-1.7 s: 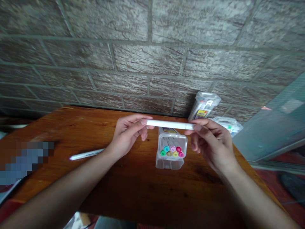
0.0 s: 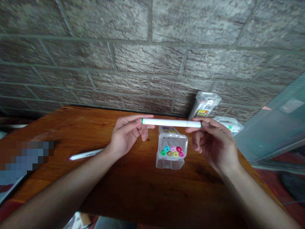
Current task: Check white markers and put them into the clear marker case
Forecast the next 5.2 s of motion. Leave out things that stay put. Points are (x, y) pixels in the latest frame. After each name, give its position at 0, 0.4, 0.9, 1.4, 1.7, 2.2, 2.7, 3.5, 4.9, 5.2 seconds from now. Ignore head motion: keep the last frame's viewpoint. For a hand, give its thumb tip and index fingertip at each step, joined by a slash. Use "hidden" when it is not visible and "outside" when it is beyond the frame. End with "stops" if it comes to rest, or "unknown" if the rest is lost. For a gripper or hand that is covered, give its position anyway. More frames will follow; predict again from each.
white marker with green ends: (172, 123) (172, 123) (172, 123) (172, 125) (172, 128) (171, 130) (172, 129) (171, 129) (171, 125) (171, 123)
left hand: (145, 120)/(153, 116) (145, 120)/(153, 115) (145, 120)/(152, 115) (151, 123)/(154, 117) (156, 130)/(156, 125) (158, 131)/(156, 128) (159, 130)/(156, 127) (159, 131)/(155, 128) (151, 125)/(154, 120) (149, 121)/(153, 117)
right hand: (201, 122)/(193, 121) (202, 121)/(194, 119) (202, 122)/(194, 120) (191, 127)/(189, 121) (186, 131)/(190, 125) (183, 132)/(189, 128) (184, 132)/(189, 128) (184, 132)/(188, 128) (191, 126)/(189, 122) (194, 124)/(189, 121)

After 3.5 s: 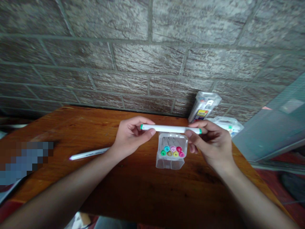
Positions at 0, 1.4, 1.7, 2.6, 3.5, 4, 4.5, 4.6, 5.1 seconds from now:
white marker with green ends: (171, 129) (171, 125) (171, 123) (172, 122) (172, 122) (173, 121) (172, 125) (173, 126) (172, 130)
left hand: (159, 131)/(155, 128) (151, 125)/(154, 120) (149, 121)/(153, 117) (145, 120)/(152, 113) (146, 119)/(153, 114) (147, 118)/(151, 114) (154, 124)/(155, 120) (155, 126)/(156, 123) (160, 129)/(156, 127)
right hand: (185, 132)/(188, 129) (192, 126)/(189, 122) (194, 124)/(189, 121) (199, 123)/(191, 118) (200, 121)/(192, 117) (201, 119)/(191, 119) (191, 125)/(191, 124) (190, 127)/(191, 126) (184, 132)/(190, 129)

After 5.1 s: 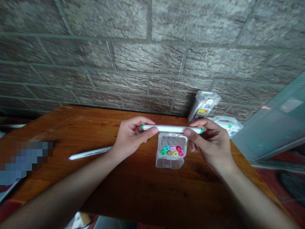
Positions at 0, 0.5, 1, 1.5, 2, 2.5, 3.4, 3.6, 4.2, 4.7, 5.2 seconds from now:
white marker with green ends: (172, 129) (172, 129) (172, 127) (172, 129) (172, 129) (172, 129) (172, 131) (172, 130) (172, 126) (172, 124) (171, 122)
left hand: (159, 129)/(156, 126) (158, 129)/(156, 126) (155, 128)/(156, 124) (158, 130)/(156, 127) (159, 130)/(155, 127) (159, 130)/(155, 128) (160, 131)/(155, 127) (158, 130)/(155, 127) (152, 125)/(155, 120) (150, 121)/(154, 118) (149, 119)/(151, 117)
right hand: (184, 131)/(190, 128) (184, 131)/(188, 126) (187, 129)/(189, 125) (183, 132)/(189, 129) (184, 130)/(188, 128) (184, 131)/(188, 129) (183, 133)/(188, 130) (183, 132)/(188, 130) (189, 127)/(187, 124) (191, 125)/(189, 120) (194, 122)/(192, 121)

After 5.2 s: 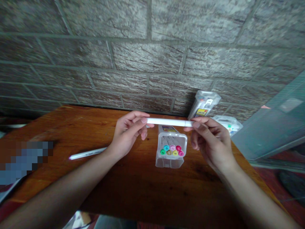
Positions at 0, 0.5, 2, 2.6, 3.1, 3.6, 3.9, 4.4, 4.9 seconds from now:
white marker with green ends: (171, 122) (170, 120) (170, 119) (169, 119) (170, 124) (171, 128) stops
left hand: (149, 119)/(151, 116) (146, 117)/(149, 112) (144, 117)/(148, 112) (145, 115)/(149, 113) (151, 123)/(151, 121) (158, 130)/(152, 127) (156, 128)/(155, 126) stops
right hand: (193, 122)/(192, 120) (197, 121)/(192, 117) (199, 121)/(192, 117) (195, 122)/(192, 117) (190, 125)/(190, 122) (183, 131)/(191, 127) stops

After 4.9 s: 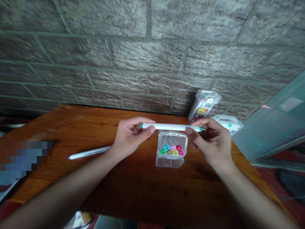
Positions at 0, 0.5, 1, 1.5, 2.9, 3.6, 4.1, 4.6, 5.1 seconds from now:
white marker with green ends: (172, 127) (170, 128) (171, 125) (171, 121) (171, 121) (171, 120) (172, 120) (172, 122) (171, 127)
left hand: (157, 128)/(157, 125) (158, 128)/(155, 126) (154, 124)/(154, 120) (148, 119)/(151, 114) (145, 118)/(152, 112) (144, 117)/(151, 112) (145, 116)/(151, 113) (150, 119)/(152, 116) (158, 127)/(156, 125)
right hand: (185, 129)/(191, 127) (182, 131)/(190, 128) (187, 126)/(190, 125) (192, 123)/(190, 120) (199, 122)/(193, 117) (201, 120)/(194, 116) (202, 118)/(194, 120) (198, 120)/(193, 120) (184, 129)/(189, 125)

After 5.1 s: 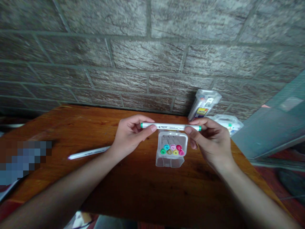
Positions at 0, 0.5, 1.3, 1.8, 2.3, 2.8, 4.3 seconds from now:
left hand: (158, 127)/(156, 125) (155, 125)/(155, 125) (157, 129)/(156, 127) (155, 129)/(155, 125) (157, 129)/(155, 128) (158, 128)/(155, 128) (154, 123)/(154, 120)
right hand: (184, 128)/(189, 125) (187, 127)/(190, 127) (180, 134)/(189, 128) (181, 133)/(189, 127) (179, 133)/(189, 130) (179, 133)/(189, 129) (186, 127)/(188, 124)

